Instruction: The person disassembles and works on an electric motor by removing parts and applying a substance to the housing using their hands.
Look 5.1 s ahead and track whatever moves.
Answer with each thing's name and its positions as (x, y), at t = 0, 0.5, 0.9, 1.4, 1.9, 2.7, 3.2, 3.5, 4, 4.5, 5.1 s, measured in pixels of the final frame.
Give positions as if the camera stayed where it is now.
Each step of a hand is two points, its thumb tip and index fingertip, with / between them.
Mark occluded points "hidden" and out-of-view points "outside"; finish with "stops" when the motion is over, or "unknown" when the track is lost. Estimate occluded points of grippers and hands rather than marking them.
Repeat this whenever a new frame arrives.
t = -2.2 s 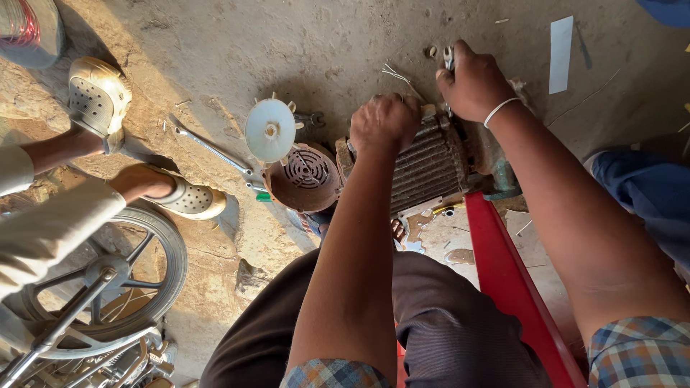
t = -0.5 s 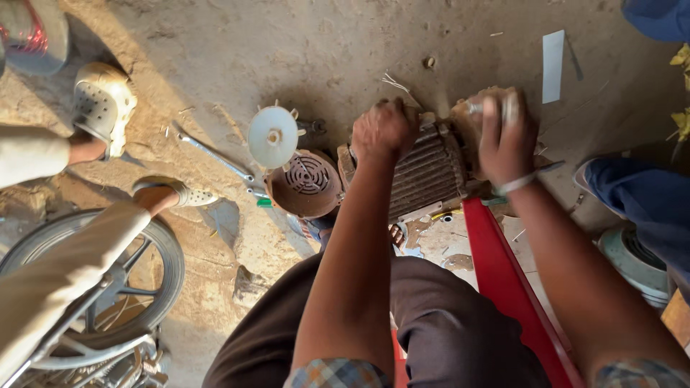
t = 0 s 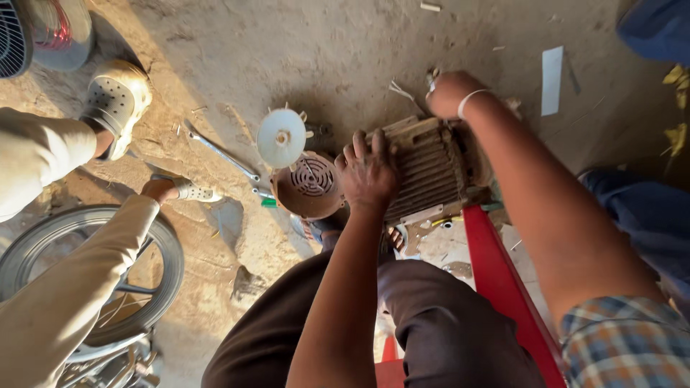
small steel spanner: (433, 86) (470, 148) (515, 96) (453, 86) (516, 118) (473, 138) (491, 111) (498, 107) (472, 96) (461, 95) (516, 156)
left hand: (395, 147)/(379, 131) (398, 143)/(382, 131) (401, 144)/(385, 132) (403, 146)/(387, 136) (402, 145)/(386, 134) (402, 144)/(385, 129) (405, 144)/(392, 125) (404, 145)/(394, 124) (406, 146)/(390, 131) (408, 145)/(392, 131) (409, 141)/(392, 126)
right hand: (434, 94)/(444, 95) (467, 138)/(466, 127) (505, 84)/(503, 90) (442, 79)/(459, 81) (512, 109)/(509, 113) (468, 118)/(472, 105) (492, 120)/(486, 109) (492, 123)/(491, 106) (458, 79)/(473, 104) (445, 80)/(463, 107) (503, 140)/(500, 136)

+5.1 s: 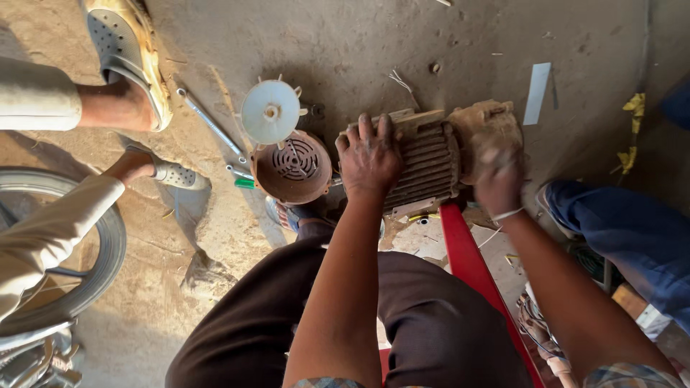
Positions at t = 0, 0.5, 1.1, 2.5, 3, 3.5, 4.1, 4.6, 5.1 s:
small steel spanner: (496, 157) (454, 92) (465, 145) (463, 91) (468, 94) (443, 91) (456, 87) (482, 94) (458, 92)
right hand: (487, 140)/(483, 137) (443, 74)/(454, 98) (466, 127)/(465, 122) (460, 91)/(467, 89) (467, 69)/(465, 80) (435, 85)/(448, 98) (449, 78)/(457, 79) (485, 80)/(480, 90) (450, 75)/(459, 92)

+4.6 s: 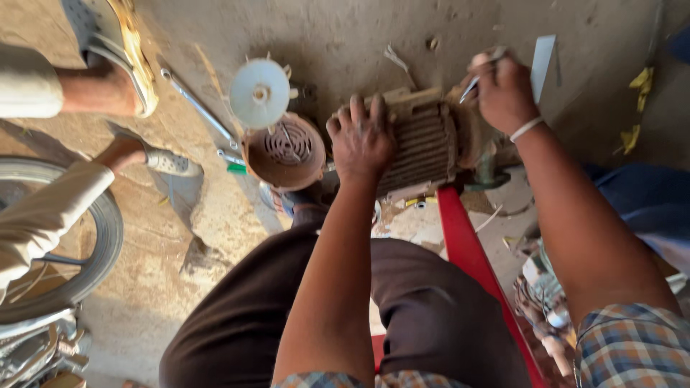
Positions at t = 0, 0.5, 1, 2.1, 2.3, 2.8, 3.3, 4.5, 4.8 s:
small steel spanner: (479, 78) (455, 75) (470, 125) (490, 127) (485, 99) (481, 88) (471, 94) (470, 108) (467, 113)
right hand: (482, 62)/(477, 73) (447, 58)/(456, 75) (460, 115)/(462, 106) (498, 127)/(501, 121) (486, 104)/(490, 92) (470, 96)/(476, 87) (458, 103)/(463, 93) (470, 114)/(472, 105) (467, 123)/(467, 104)

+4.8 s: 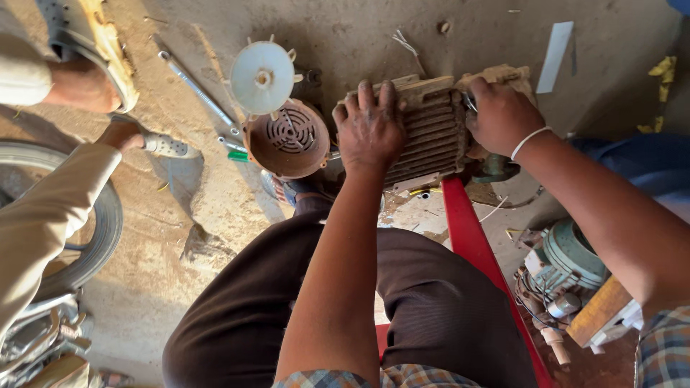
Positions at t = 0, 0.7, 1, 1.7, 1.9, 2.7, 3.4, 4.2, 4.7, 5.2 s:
small steel spanner: (474, 108) (477, 116) (473, 122) (506, 84) (477, 102) (468, 98) (468, 96) (470, 75) (477, 86) (484, 97)
right hand: (474, 118)/(475, 99) (482, 130)/(487, 114) (481, 142)/(488, 129) (487, 96)/(485, 86) (486, 104)/(468, 92) (484, 101)/(482, 98) (477, 104)/(475, 93) (474, 85)/(485, 71) (473, 76)/(484, 68) (481, 73)/(484, 75)

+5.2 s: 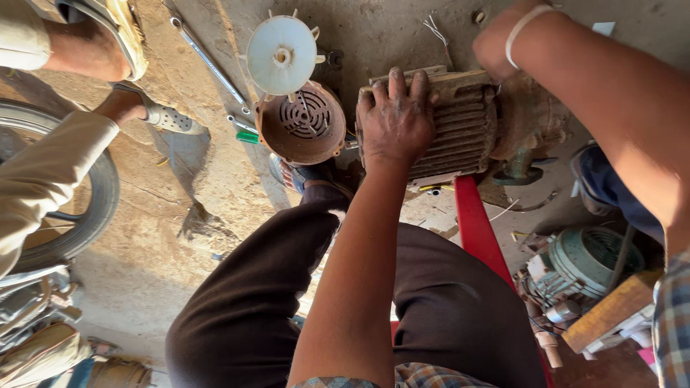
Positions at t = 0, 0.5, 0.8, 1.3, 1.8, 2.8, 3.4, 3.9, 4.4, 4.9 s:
small steel spanner: (512, 93) (517, 104) (515, 86) (515, 45) (528, 48) (529, 53) (513, 59) stops
left hand: (430, 95)/(416, 72) (432, 92)/(416, 70) (395, 95)/(387, 64) (294, 211)/(285, 190) (304, 199)/(296, 178) (302, 198)/(288, 171) (301, 188)/(296, 166) (303, 179)/(294, 152) stops
right hand: (511, 66)/(513, 68) (521, 119)/(524, 93) (513, 93)/(519, 85) (511, 68)/(524, 49) (519, 67)/(530, 52) (521, 70)/(529, 52) (523, 68)/(518, 53) (524, 66)/(523, 54) (515, 70)/(522, 54) (522, 70)/(525, 58)

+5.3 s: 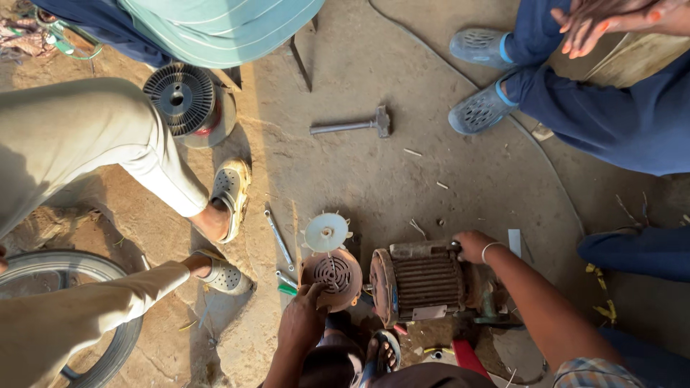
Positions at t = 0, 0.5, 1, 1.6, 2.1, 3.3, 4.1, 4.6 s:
small steel spanner: (457, 246) (454, 242) (462, 247) (463, 247) (465, 246) (464, 252) (409, 300) (470, 333)
left hand: (327, 308)/(324, 286) (326, 313)/(322, 290) (325, 318)/(322, 295) (325, 315)/(323, 293) (320, 317)/(317, 295) (318, 319)/(315, 297) (335, 282)/(333, 273) (419, 294)/(420, 283)
right hand: (459, 255)/(457, 247) (457, 256)/(453, 239) (452, 254)/(460, 246) (457, 257)/(460, 250) (461, 261)/(459, 247) (463, 258)/(463, 247) (401, 288)/(395, 270) (461, 331)/(459, 331)

